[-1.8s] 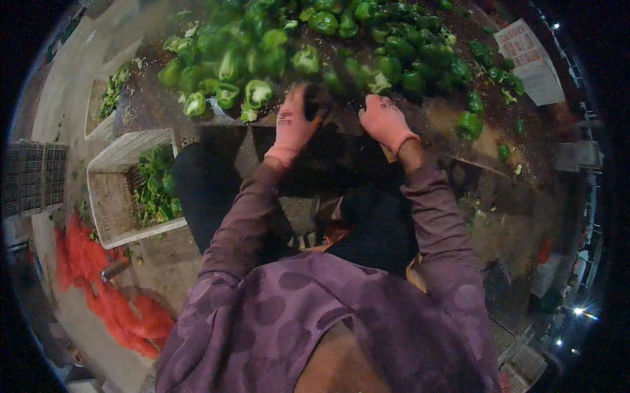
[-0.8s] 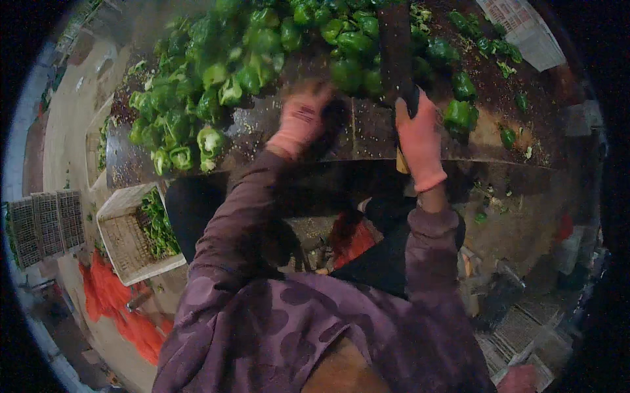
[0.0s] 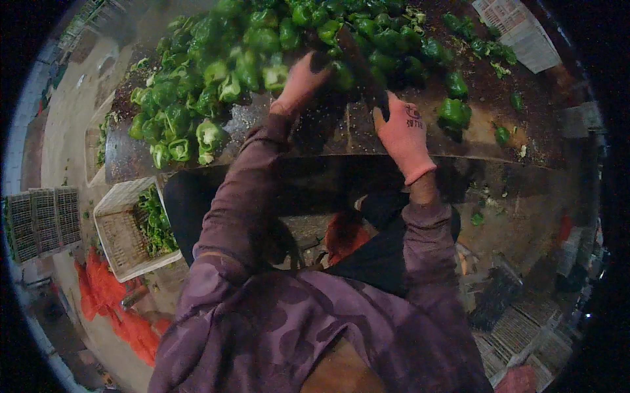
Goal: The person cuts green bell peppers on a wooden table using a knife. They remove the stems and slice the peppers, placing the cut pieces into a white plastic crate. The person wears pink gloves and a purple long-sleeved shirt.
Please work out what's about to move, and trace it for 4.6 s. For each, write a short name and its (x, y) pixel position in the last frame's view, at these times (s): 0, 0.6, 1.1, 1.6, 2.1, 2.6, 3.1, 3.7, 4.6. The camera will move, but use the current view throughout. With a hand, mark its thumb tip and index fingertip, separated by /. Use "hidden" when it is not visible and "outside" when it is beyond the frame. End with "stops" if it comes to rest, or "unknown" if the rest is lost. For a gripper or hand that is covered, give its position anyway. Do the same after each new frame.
knife with yellow handle: (365, 77) (375, 58) (347, 108) (295, 93) (403, 80) (335, 98) (404, 105) (405, 103) (349, 101)
green bell pepper: (340, 76) (333, 77) (327, 78) hidden hidden hidden hidden hidden hidden
left hand: (332, 70)/(321, 55) (295, 88)/(285, 78) (321, 87)/(310, 67) (280, 83)/(265, 61) (266, 85)/(258, 72) (295, 69)/(284, 49) (351, 57)/(347, 38) (350, 73)/(350, 55) (329, 116)/(318, 83)
right hand: (378, 110)/(383, 97) (379, 96)/(387, 81) (349, 109)/(354, 108) (296, 105)/(304, 102) (412, 114)/(418, 102) (351, 124)/(353, 119) (403, 139)/(414, 132) (405, 138)/(415, 130) (357, 117)/(363, 115)

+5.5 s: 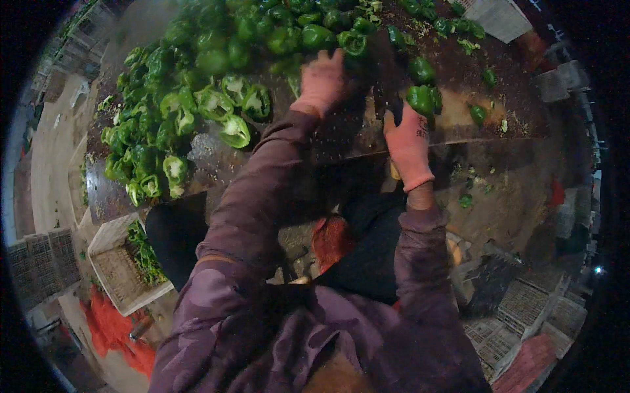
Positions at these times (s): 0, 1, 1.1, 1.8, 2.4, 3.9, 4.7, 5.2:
knife with yellow handle: (389, 83) (382, 96) (381, 97) (359, 105) (338, 89) (345, 113) (427, 116) (429, 109)
blocky green bell pepper: (423, 99) (423, 99) (423, 99) (423, 99) (423, 99) (423, 99) (413, 97) (365, 103)
round green bell pepper: (352, 43) (350, 62) (349, 65) (329, 97) hidden hidden hidden hidden
left hand: (349, 81)/(335, 57) (348, 102)/(339, 68) (348, 101)/(339, 67) (324, 124)/(308, 92) (292, 74)/(286, 47) (315, 118)/(309, 94) (389, 100)/(388, 71) (364, 117)/(353, 77)
right hand: (387, 115)/(396, 106) (384, 124)/(393, 117) (383, 125)/(392, 117) (365, 126)/(371, 116) (336, 106)/(342, 90) (346, 131)/(355, 127) (414, 141)/(425, 132) (424, 139)/(428, 131)

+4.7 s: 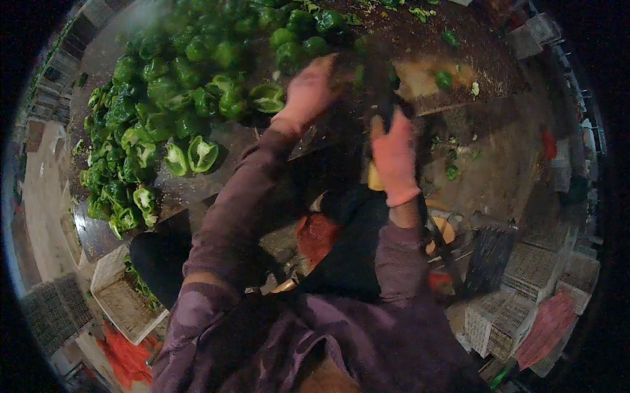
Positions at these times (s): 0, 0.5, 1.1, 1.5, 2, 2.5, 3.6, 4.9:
knife with yellow handle: (380, 93) (381, 85) (289, 92) (295, 93) (293, 99) (351, 67) (261, 70) (324, 97)
blocky green bell pepper: (362, 77) (309, 96) (265, 101) (264, 101) (261, 102) (260, 95) hidden hidden
green pepper half: hidden hidden hidden hidden hidden hidden (201, 174) (152, 213)
left hand: (339, 85)/(332, 55) (316, 108)/(295, 71) (277, 116)/(250, 83) (278, 120)/(250, 87) (276, 119)/(251, 90) (275, 106)/(250, 81) (207, 195)/(200, 173) (170, 219)/(156, 195)
right hand: (370, 123)/(382, 110) (381, 118)/(385, 109) (311, 127)/(321, 107) (314, 126)/(320, 107) (298, 119)/(308, 106) (345, 99)/(361, 90) (276, 90)/(286, 69) (165, 242)/(144, 211)

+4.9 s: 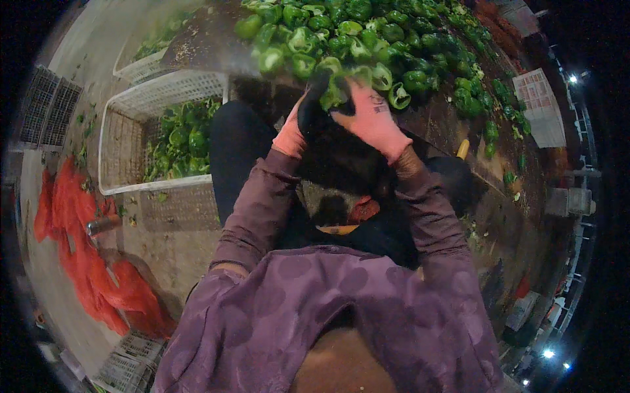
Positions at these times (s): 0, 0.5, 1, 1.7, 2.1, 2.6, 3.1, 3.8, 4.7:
green pepper half: (332, 86) (353, 90) (328, 101) (354, 85) (238, 44) hidden hidden hidden hidden
green pepper half: hidden hidden hidden hidden hidden (331, 66) (359, 77) (364, 95) (379, 60)
left hand: (331, 105)/(329, 81) (336, 126)/(336, 101) (307, 108)/(303, 84) (330, 83)/(333, 57) (307, 81)/(302, 67) (311, 88)/(307, 82) (345, 76)/(341, 67) (362, 110)/(366, 81) (310, 81)/(314, 55)
right hand: (335, 114)/(345, 79) (325, 127)/(327, 105) (354, 94)/(359, 77) (363, 78)/(364, 67) (304, 28)/(303, 17) (331, 77)/(340, 53) (360, 93)/(373, 61) (374, 83)/(373, 73) (386, 55)/(378, 48)

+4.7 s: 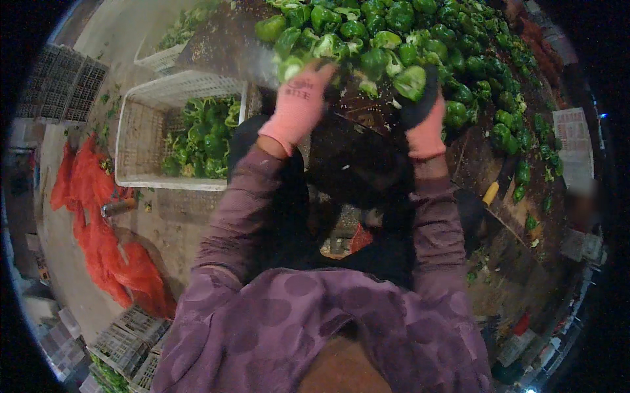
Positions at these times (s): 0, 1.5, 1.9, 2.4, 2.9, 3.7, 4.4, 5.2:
dark green pepper piece: hidden (366, 95) (359, 108) (364, 105) (370, 98) (381, 75) hidden hidden
green pepper half with core: (289, 69) (289, 69) (289, 69) (289, 69) (289, 69) (289, 69) (302, 63) (342, 68)
left hand: (329, 97)/(335, 68) (367, 115)/(361, 81) (369, 124)/(362, 88) (366, 119)/(365, 86) (376, 112)/(366, 80) (366, 71)/(357, 59) (310, 86)/(293, 57) (350, 90)/(338, 60)
right hand: (418, 78)/(410, 66) (381, 70)/(377, 74) (357, 94)/(350, 83) (359, 103)/(352, 85) (372, 81)/(363, 72) (394, 58)/(399, 46) (335, 67)/(337, 54) (349, 63)/(351, 55)

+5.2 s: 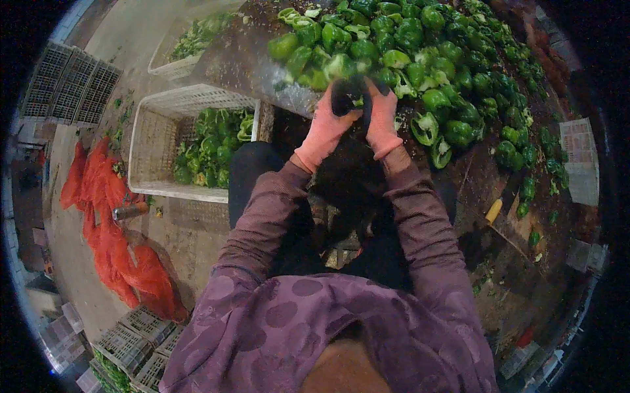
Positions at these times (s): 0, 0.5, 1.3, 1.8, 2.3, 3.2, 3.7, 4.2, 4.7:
green pepper half with core: (352, 90) (373, 68) hidden hidden hidden hidden hidden hidden hidden
green pepper half with core: (340, 68) (341, 69) (371, 72) (367, 88) (361, 102) (351, 82) (359, 81) (356, 72) (368, 64)
left hand: (360, 112)/(348, 81) (344, 92)/(326, 71) (365, 105)/(363, 81) (359, 124)/(363, 94) (362, 129)/(357, 97) (352, 96)/(357, 92) (359, 119)/(368, 95) (352, 89)/(357, 87) (320, 65)/(301, 42)
right hand: (359, 83)/(362, 75) (392, 51)/(384, 46) (392, 62)/(381, 54) (394, 77)/(378, 65) (358, 81)/(355, 73) (353, 75)/(356, 67) (360, 76)/(364, 66) (357, 72)/(368, 54) (381, 54)/(384, 50)

